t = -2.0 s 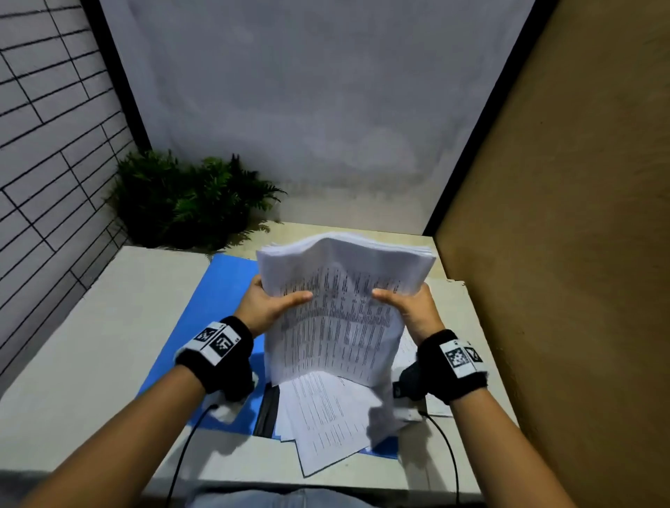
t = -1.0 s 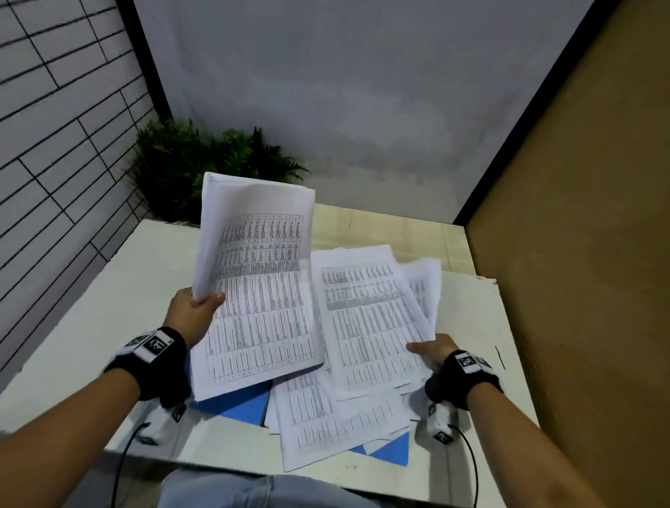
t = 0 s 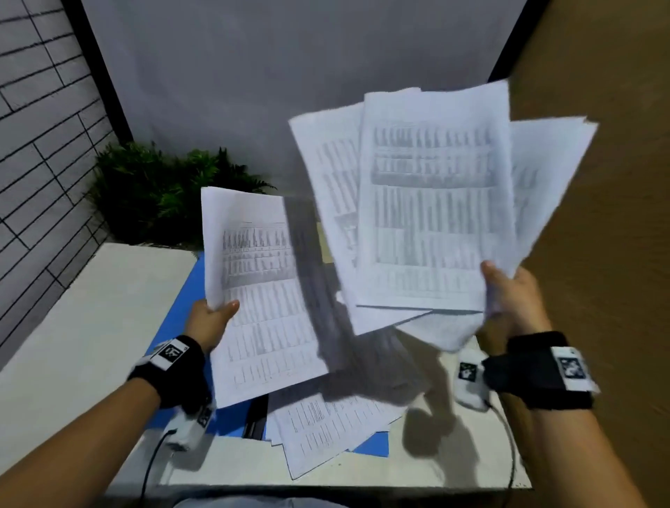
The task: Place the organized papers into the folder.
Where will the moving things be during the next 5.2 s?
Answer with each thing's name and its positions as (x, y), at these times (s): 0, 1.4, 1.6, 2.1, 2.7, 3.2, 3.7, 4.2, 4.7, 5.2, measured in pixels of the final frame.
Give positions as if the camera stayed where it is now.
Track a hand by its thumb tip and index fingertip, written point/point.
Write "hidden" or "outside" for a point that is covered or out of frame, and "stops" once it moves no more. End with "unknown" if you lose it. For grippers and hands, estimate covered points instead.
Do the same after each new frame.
thick stack of printed papers: (270, 295) (322, 303) (320, 290) (319, 294) (321, 285) (322, 304) (315, 284) (204, 309) (191, 300) (232, 226)
bunch of loose printed sheets: (431, 209) (333, 227) (324, 212) hidden hidden hidden hidden hidden hidden hidden
bunch of loose printed sheets: (340, 403) (340, 403) (340, 403) (340, 403) (340, 403) (340, 403) (340, 403) (312, 368) (347, 303) (315, 292)
left hand: (238, 301)/(237, 305) (285, 277)/(269, 241) (288, 277)/(263, 232) (277, 278)/(267, 229) (295, 301)/(282, 282) (296, 295)/(277, 272) (280, 283)/(269, 297) (161, 308)/(154, 317) (152, 300)/(146, 309) (244, 277)/(254, 283)
right hand: (482, 263)/(478, 250) (366, 293)/(370, 262) (360, 282)/(376, 246) (361, 284)/(368, 256) (355, 278)/(373, 249) (284, 283)/(277, 209) (386, 226)/(395, 212) (342, 352)/(362, 342) (386, 310)/(394, 306) (362, 300)/(357, 286)

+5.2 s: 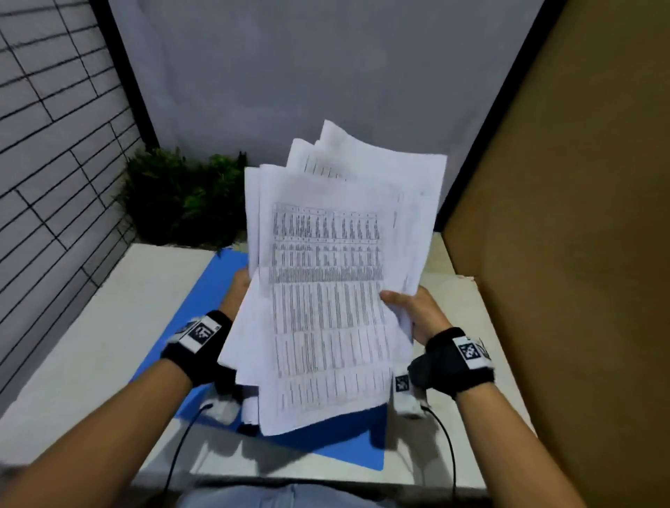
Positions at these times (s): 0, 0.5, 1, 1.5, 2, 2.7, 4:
thick stack of printed papers: (254, 225) (347, 286) (363, 286) (344, 319) (355, 312) (360, 278) (363, 299)
left hand: (266, 274)/(275, 280) (312, 290)/(295, 262) (336, 261)/(315, 237) (324, 291)/(316, 259) (322, 272)/(319, 267) (322, 239)/(310, 224) (306, 227)/(321, 221)
right hand: (381, 297)/(376, 284) (381, 299)/(394, 268) (406, 259)/(421, 243) (325, 290)/(335, 214) (413, 275)/(419, 268) (408, 248)/(419, 236) (429, 241)/(424, 250)

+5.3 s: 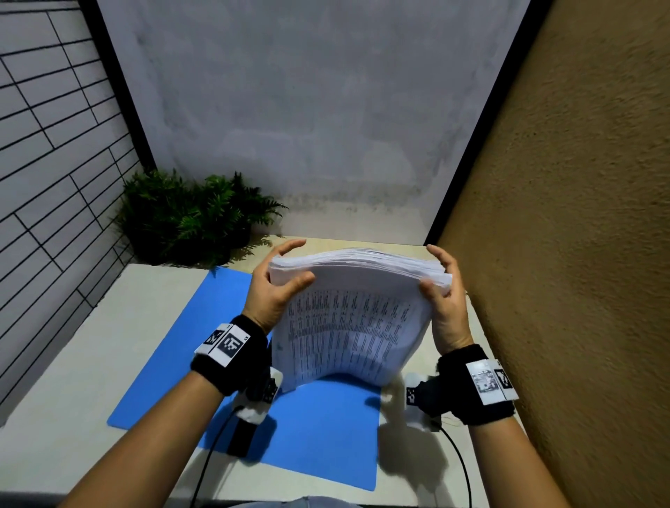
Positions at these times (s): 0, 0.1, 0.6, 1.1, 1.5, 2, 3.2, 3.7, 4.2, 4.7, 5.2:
left hand: (315, 276)/(308, 247) (326, 290)/(311, 272) (318, 299)/(311, 271) (318, 290)/(310, 270) (325, 301)/(314, 279) (316, 312)/(310, 284) (318, 298)/(308, 270) (311, 304)/(309, 268) (311, 305)/(308, 271) (314, 303)/(309, 271) (317, 300)/(296, 281)
right hand: (414, 276)/(422, 251) (386, 301)/(396, 281) (397, 246)/(437, 208) (355, 276)/(374, 211) (402, 287)/(406, 280) (392, 308)/(397, 297) (387, 293)/(395, 284) (390, 295)/(423, 251) (388, 284)/(425, 249) (394, 286)/(420, 255) (390, 307)/(396, 298)

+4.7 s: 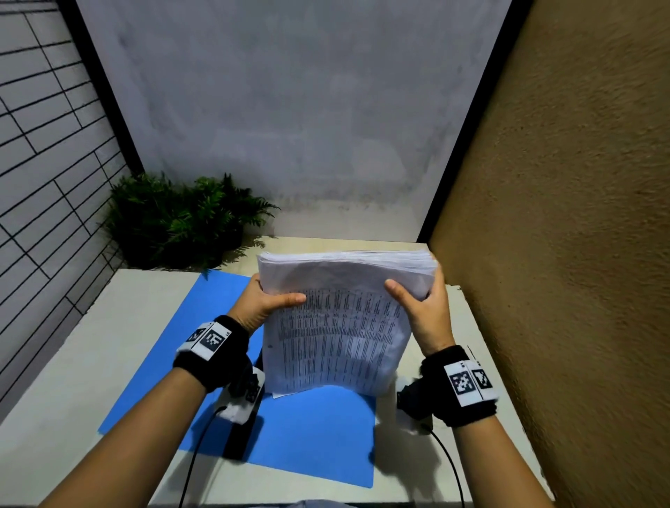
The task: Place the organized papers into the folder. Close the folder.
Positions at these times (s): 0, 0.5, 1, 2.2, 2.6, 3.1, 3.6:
thick stack of printed papers: (338, 323) (343, 312) (350, 317) (323, 370) hidden hidden hidden
blue folder with black spine: (256, 377) (256, 377) (256, 377) (230, 352) (304, 369) (313, 375) (327, 374)
left hand: (306, 302)/(301, 270) (309, 299)/(288, 280) (308, 325)/(309, 313) (163, 351)/(167, 335) (267, 374)/(253, 362) (282, 399)/(259, 371) (294, 405)/(274, 375)
right hand: (385, 283)/(411, 250) (382, 303)/(389, 295) (381, 337)/(395, 343) (362, 387)/(378, 377) (388, 354)/(359, 377) (375, 404)/(383, 402) (378, 397)/(396, 401)

